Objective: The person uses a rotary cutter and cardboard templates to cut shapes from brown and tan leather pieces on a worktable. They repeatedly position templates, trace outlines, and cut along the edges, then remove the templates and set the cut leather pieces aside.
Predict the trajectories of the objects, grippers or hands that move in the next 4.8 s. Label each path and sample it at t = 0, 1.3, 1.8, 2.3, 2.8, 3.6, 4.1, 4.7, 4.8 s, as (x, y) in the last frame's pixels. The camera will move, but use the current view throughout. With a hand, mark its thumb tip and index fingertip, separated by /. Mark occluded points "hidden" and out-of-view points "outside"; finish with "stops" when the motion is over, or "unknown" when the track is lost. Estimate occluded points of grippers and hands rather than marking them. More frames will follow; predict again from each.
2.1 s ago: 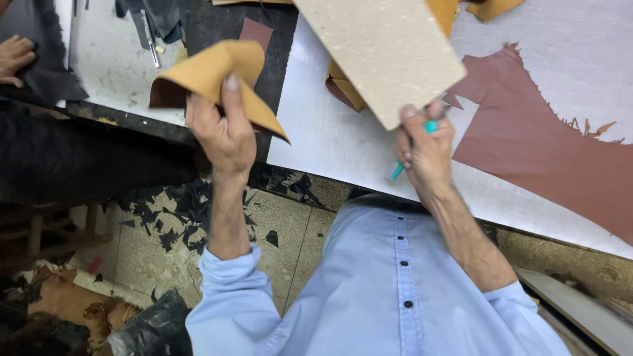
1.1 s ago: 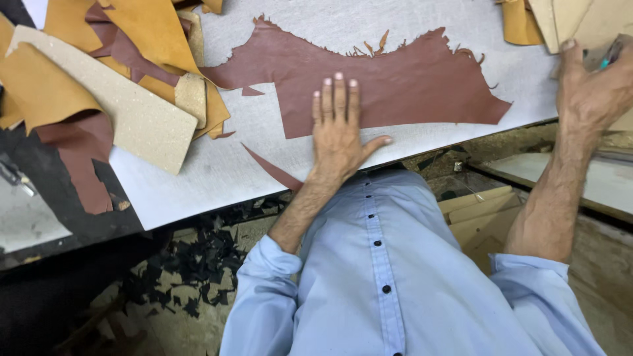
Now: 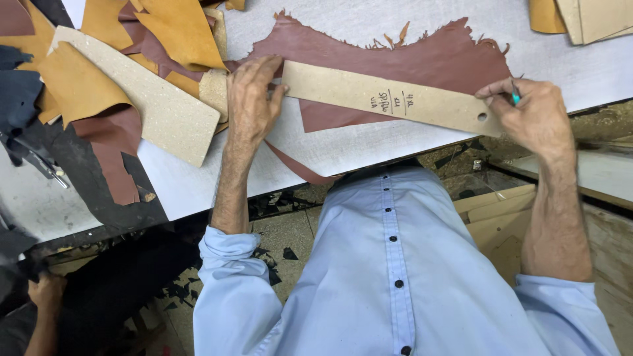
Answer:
teal-handled cutting knife: (515, 96) (486, 139) (509, 139) (378, 52) (294, 38) (570, 101) (497, 88) (493, 147) (436, 136)
long labelled cardboard template: (391, 99) (387, 71) stops
left hand: (284, 89)/(275, 62) (270, 82)/(266, 68) (270, 84)/(267, 63) (381, 126)/(347, 66) (385, 141)/(360, 76) (355, 152)/(335, 85) (418, 108)/(454, 84) (366, 85)/(383, 67) (340, 69)/(345, 53)
right hand: (491, 100)/(486, 96) (485, 142)/(492, 103) (504, 141)/(522, 109) (383, 60)/(382, 48) (307, 44)/(296, 32) (540, 98)/(531, 86) (495, 101)/(503, 86) (483, 153)/(491, 143) (435, 137)/(439, 127)

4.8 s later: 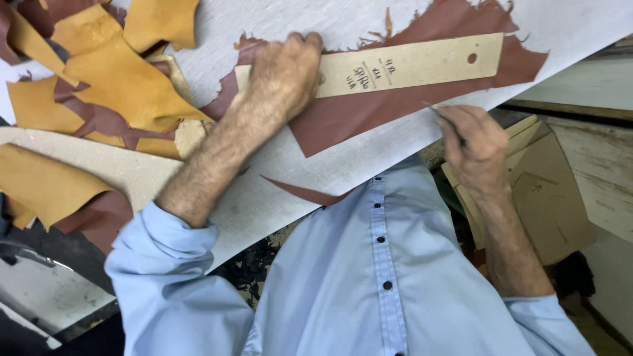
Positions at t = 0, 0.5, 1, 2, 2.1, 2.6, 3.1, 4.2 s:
teal-handled cutting knife: (442, 118) (376, 120) (326, 121) (464, 110) (398, 120) (362, 136) (326, 152) (585, 30)
left hand: (316, 67)/(316, 48) (325, 54)/(323, 40) (333, 80)/(319, 63) (321, 80)/(302, 65) (308, 66)/(298, 57) (325, 68)/(328, 59) (322, 82)/(341, 48) (373, 171)/(345, 127)
right hand: (440, 118)/(443, 108) (302, 109)/(312, 117) (264, 145)/(263, 131) (455, 111)/(461, 97) (395, 129)/(396, 109) (266, 120)/(265, 115) (323, 152)/(326, 135) (537, 25)/(540, 37)

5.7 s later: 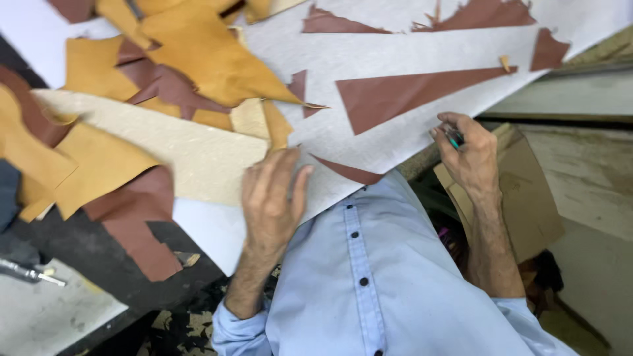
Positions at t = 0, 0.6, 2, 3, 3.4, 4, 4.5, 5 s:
teal-handled cutting knife: (452, 137) (501, 68) (380, 127) (440, 91) (444, 133) (344, 98) (366, 160) (398, 156)
short brown leather rectangle: hidden hidden hidden (403, 93) (403, 93) (403, 93) (403, 93) (336, 83)
left hand: (301, 169)/(288, 151) (351, 123)/(331, 94) (340, 154)/(322, 95) (331, 111)/(316, 89) (321, 92)/(313, 81) (330, 86)/(313, 69) (344, 91)/(333, 66) (319, 100)/(309, 87)
right hand: (436, 129)/(443, 114) (501, 76)/(501, 59) (351, 135)/(347, 122) (438, 107)/(445, 95) (431, 138)/(436, 126) (343, 112)/(348, 96) (365, 162)/(370, 146) (379, 148)/(389, 137)

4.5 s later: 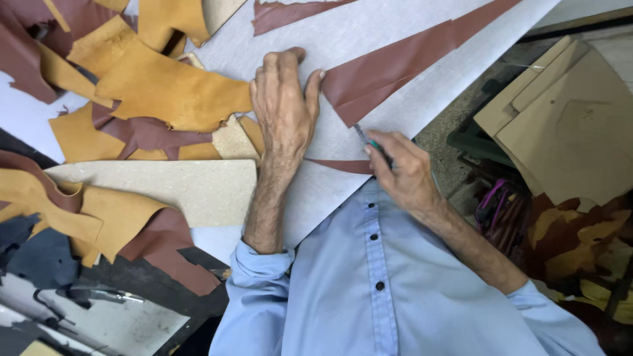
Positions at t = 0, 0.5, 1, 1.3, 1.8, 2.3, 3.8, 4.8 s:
teal-handled cutting knife: (371, 143) (410, 126) (423, 95) (432, 87) (441, 126) outside (480, 51) outside
short brown leather rectangle: (388, 62) (298, 82) (182, 284) (176, 271) (189, 273) stops
ragged leather offcut with a hole: hidden hidden hidden hidden hidden hidden (390, 50) outside
thin triangular brown leather scrap: (368, 102) (368, 102) (368, 102) (368, 102) (368, 102) (377, 93) hidden hidden
left hand: (327, 73)/(306, 51) (297, 97)/(283, 85) (206, 273)/(181, 253) (197, 278)/(179, 270) (317, 205)/(302, 198) (358, 115)/(346, 106) (457, 86)/(443, 59) (342, 126)/(337, 101)
right hand: (370, 145)/(372, 127) (387, 123)/(396, 108) (399, 99)/(405, 90) (409, 90)/(414, 82) (419, 116)/(421, 102) outside (437, 46)/(425, 43) outside

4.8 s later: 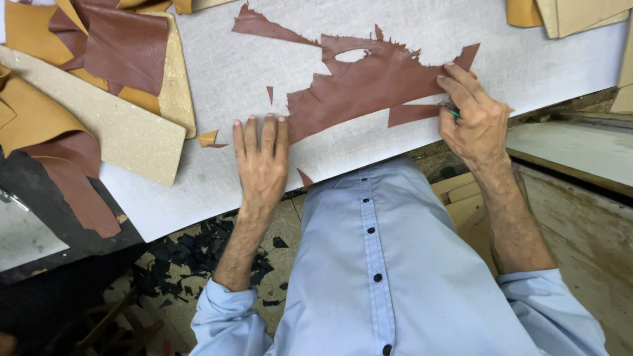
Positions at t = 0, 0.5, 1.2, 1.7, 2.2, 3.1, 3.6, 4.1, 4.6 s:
teal-handled cutting knife: (454, 112) (489, 80) (351, 85) (365, 92) (538, 52) (325, 143) (428, 70) (437, 128) (452, 123)
ragged leather offcut with a hole: (366, 84) (371, 67) stops
short brown leather rectangle: hidden hidden hidden hidden hidden hidden (375, 97) (334, 108) (50, 180)
left hand: (281, 141)/(284, 120) (416, 147)/(391, 85) (346, 144)/(319, 112) (330, 146)/(311, 122) (314, 134)/(304, 113) (299, 105)/(294, 102) (341, 114)/(328, 93) (311, 135)/(300, 132) (75, 188)/(21, 171)
right hand: (456, 105)/(445, 80) (486, 87)/(486, 68) (332, 94)/(319, 88) (331, 108)/(323, 96) (492, 59)/(483, 53) (330, 156)/(326, 135) (431, 81)/(435, 70) (417, 128)/(437, 110) (431, 120)/(444, 100)

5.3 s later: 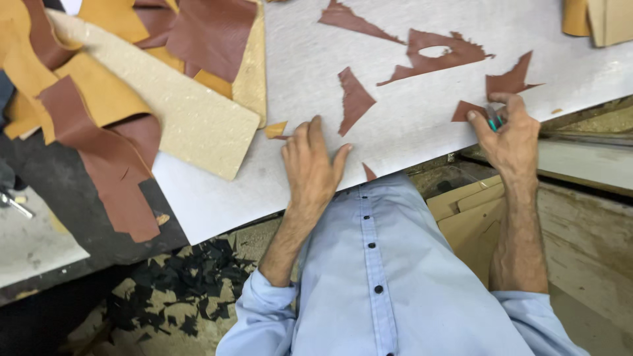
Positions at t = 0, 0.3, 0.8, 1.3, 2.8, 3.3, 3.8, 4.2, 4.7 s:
teal-handled cutting knife: (494, 119) (457, 157) outside (541, 76) hidden hidden hidden outside (567, 9)
ragged leather offcut with a hole: (437, 53) (437, 53) (418, 56) (469, 91) hidden hidden hidden hidden hidden
long wide tan and brown leather piece: hidden hidden hidden hidden hidden hidden outside (448, 10) (443, 1)
tapered brown leather scrap: (469, 112) (437, 171) hidden hidden hidden hidden hidden hidden hidden
small jagged brown leather scrap: (354, 99) (417, 163) hidden hidden hidden hidden hidden hidden hidden
left hand: (340, 149)/(316, 125) (394, 171)/(392, 156) (370, 45)/(367, 43) (478, 134)/(463, 117) (76, 176)/(58, 160) (307, 70)/(277, 21) (322, 44)/(314, 25) (357, 33)/(348, 20) (334, 44)/(315, 37)
right hand: (474, 116)/(493, 101) (447, 155)/(449, 150) outside (532, 69)/(537, 59) unknown

